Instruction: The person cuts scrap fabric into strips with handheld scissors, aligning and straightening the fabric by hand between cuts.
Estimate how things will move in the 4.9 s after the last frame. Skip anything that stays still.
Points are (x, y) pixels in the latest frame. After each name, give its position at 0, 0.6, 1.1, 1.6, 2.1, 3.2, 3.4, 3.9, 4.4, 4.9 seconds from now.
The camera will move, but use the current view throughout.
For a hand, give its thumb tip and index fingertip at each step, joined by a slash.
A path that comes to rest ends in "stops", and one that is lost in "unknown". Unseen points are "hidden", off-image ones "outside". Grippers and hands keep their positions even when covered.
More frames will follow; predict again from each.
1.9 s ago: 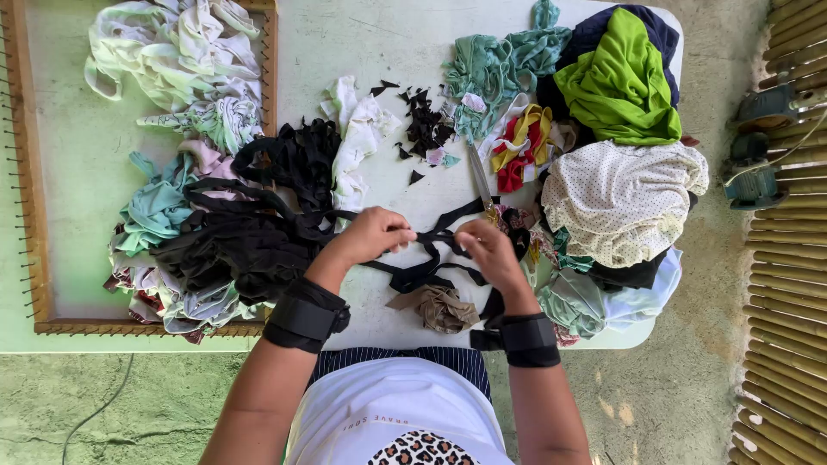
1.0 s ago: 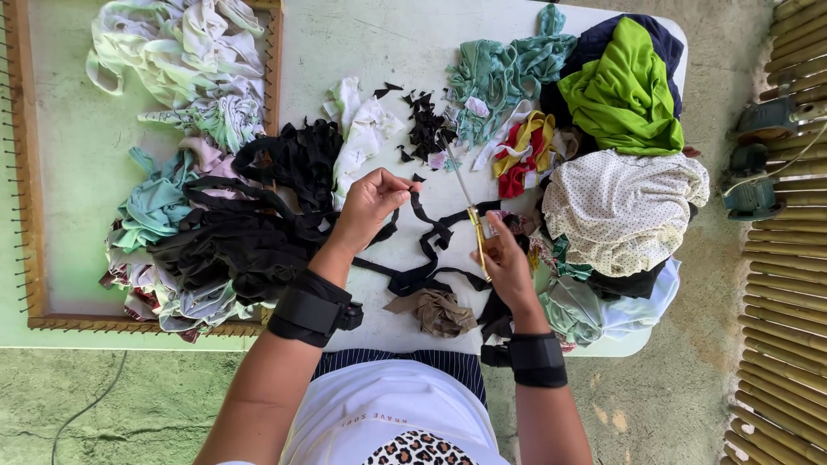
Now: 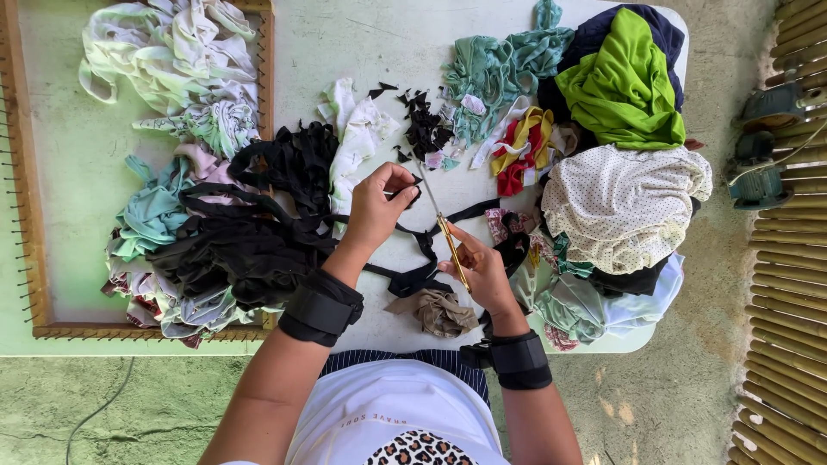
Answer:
gold-handled scissors: (441, 220) (460, 178) (460, 184) (438, 216) (454, 197) (558, 208) (525, 204) (450, 180) (459, 177) (432, 217)
black fabric strip: (424, 236) (427, 227) (425, 236) (424, 236) (425, 235) (436, 220) (439, 222) (425, 234) (427, 230) (420, 217)
left hand: (416, 187)/(410, 182) (426, 218)/(442, 191) (426, 198)/(428, 193) (419, 189)/(420, 185) (422, 203)/(411, 186) (341, 225)/(348, 212) (366, 222)/(382, 209) (415, 238)/(435, 201) (424, 223)/(423, 219) (411, 192)/(412, 190)
right hand: (437, 269)/(446, 224) (433, 219)/(456, 179) (442, 224)/(464, 185) (433, 267)/(443, 223) (441, 242)/(457, 204) (527, 222)/(558, 204) (496, 224)/(524, 203) (418, 225)/(454, 183) (433, 216)/(462, 180) (428, 267)/(441, 222)

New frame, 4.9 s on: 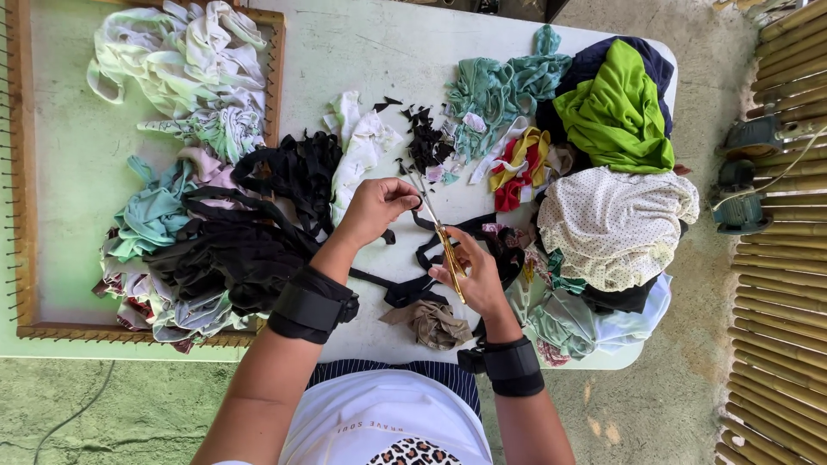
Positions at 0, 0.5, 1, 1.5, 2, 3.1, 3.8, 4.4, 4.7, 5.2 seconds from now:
gold-handled scissors: (437, 225) (438, 225) (436, 223) (440, 223) (460, 197) (433, 231) (433, 227) (432, 229) (431, 229) (491, 204)
black fabric strip: (424, 225) (423, 223) (423, 222) (422, 223) (426, 224) (440, 220) (443, 219) (442, 218) (442, 219) (433, 217)
left hand: (416, 200)/(416, 198) (417, 202)/(418, 203) (415, 202)/(415, 201) (409, 194)/(409, 192) (411, 210)/(430, 192) (417, 201)/(414, 197) (416, 204)/(416, 200) (414, 204)/(411, 199) (414, 203)/(412, 198) (386, 214)/(378, 198)
right hand: (430, 273)/(444, 230) (432, 273)/(446, 229) (432, 271)/(442, 231) (436, 267)/(445, 230) (435, 234)/(458, 202) (425, 278)/(441, 234) (428, 274)/(441, 237) (426, 276)/(438, 238) (426, 274)/(437, 239) (479, 241)/(497, 212)

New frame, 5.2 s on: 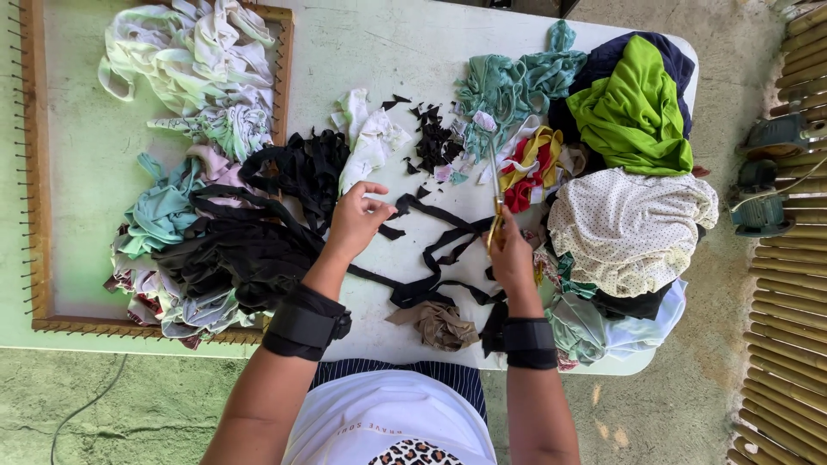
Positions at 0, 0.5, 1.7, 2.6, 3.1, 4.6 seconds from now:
black fabric strip: (439, 213) (445, 215) (450, 226) (433, 247) (456, 232) (440, 234)
long black fabric strip: (375, 276) (375, 276) (375, 276) (375, 276) (403, 282) (418, 249)
left hand: (392, 209)/(385, 192) (408, 227)/(411, 210) (395, 242)/(389, 222) (409, 248)/(407, 245) (389, 283)/(396, 276) (424, 237)/(429, 237)
right hand: (486, 238)/(505, 209) (497, 245)/(503, 218) (473, 245)/(476, 230) (419, 254)/(422, 239) (431, 275)/(429, 270) (453, 231)/(453, 231)

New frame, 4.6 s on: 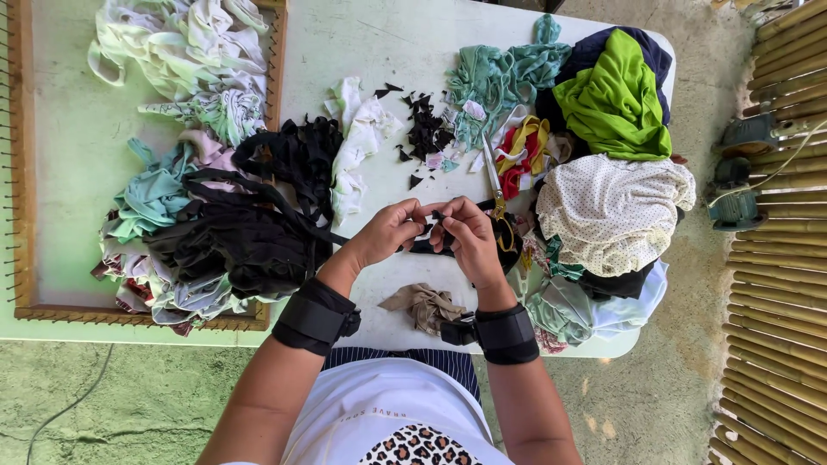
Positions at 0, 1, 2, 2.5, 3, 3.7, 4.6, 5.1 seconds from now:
long black fabric strip: (416, 236) (418, 233) (419, 215) (417, 212) (414, 218) (416, 211) (417, 220) (418, 227)
left hand: (422, 225)/(426, 226) (422, 226)/(417, 227) (428, 214)/(428, 209) (424, 211)/(420, 208) (432, 219)/(428, 215) (420, 205)/(420, 205) (422, 218)/(423, 213) (426, 230)/(433, 212)
right hand: (450, 217)/(450, 217) (453, 220)/(452, 218) (435, 216)/(436, 211) (439, 212)/(441, 211) (437, 206)/(434, 209) (431, 220)/(433, 209) (435, 224)/(437, 220) (433, 224)/(432, 222)

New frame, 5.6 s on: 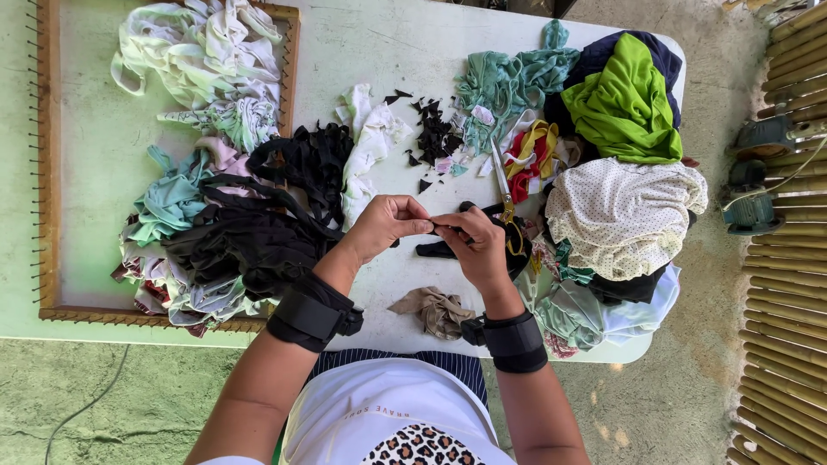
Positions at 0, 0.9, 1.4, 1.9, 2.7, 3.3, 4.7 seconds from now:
left hand: (429, 227)/(427, 222) (434, 233)/(430, 228) (431, 217)/(421, 194) (428, 220)/(431, 212) (427, 233)/(430, 229) (429, 229)/(432, 224) (430, 218)/(428, 215)

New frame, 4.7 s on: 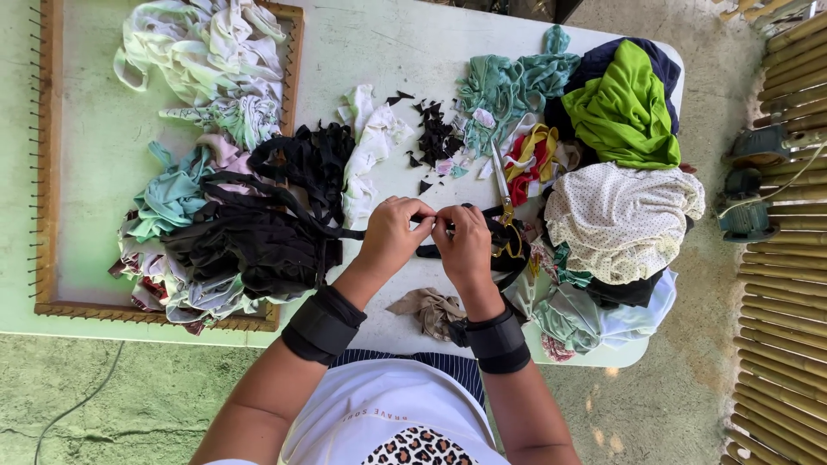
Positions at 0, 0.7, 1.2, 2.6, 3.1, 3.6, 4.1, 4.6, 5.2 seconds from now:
black fabric strip: (443, 225) (440, 228) (442, 228) (440, 238) (436, 234) (442, 238) (434, 250) (433, 248) (443, 250)
long black fabric strip: (417, 220) (417, 228) (420, 222) (423, 238) (413, 225) (421, 228) (411, 245) stops
left hand: (431, 217)/(430, 215) (426, 218)/(432, 226) (435, 224)/(427, 222) (430, 232)/(425, 232) (424, 228)/(418, 221) (434, 235)/(432, 228) (419, 255)/(407, 250) (419, 253)/(428, 236) (432, 248)/(427, 251)
right hand: (439, 219)/(441, 216) (439, 226)/(434, 217) (445, 219)/(442, 219) (441, 234)/(443, 228) (441, 235)/(445, 235) (453, 220)/(443, 209) (429, 254)/(429, 269) (431, 251)/(426, 254) (426, 259)/(438, 248)

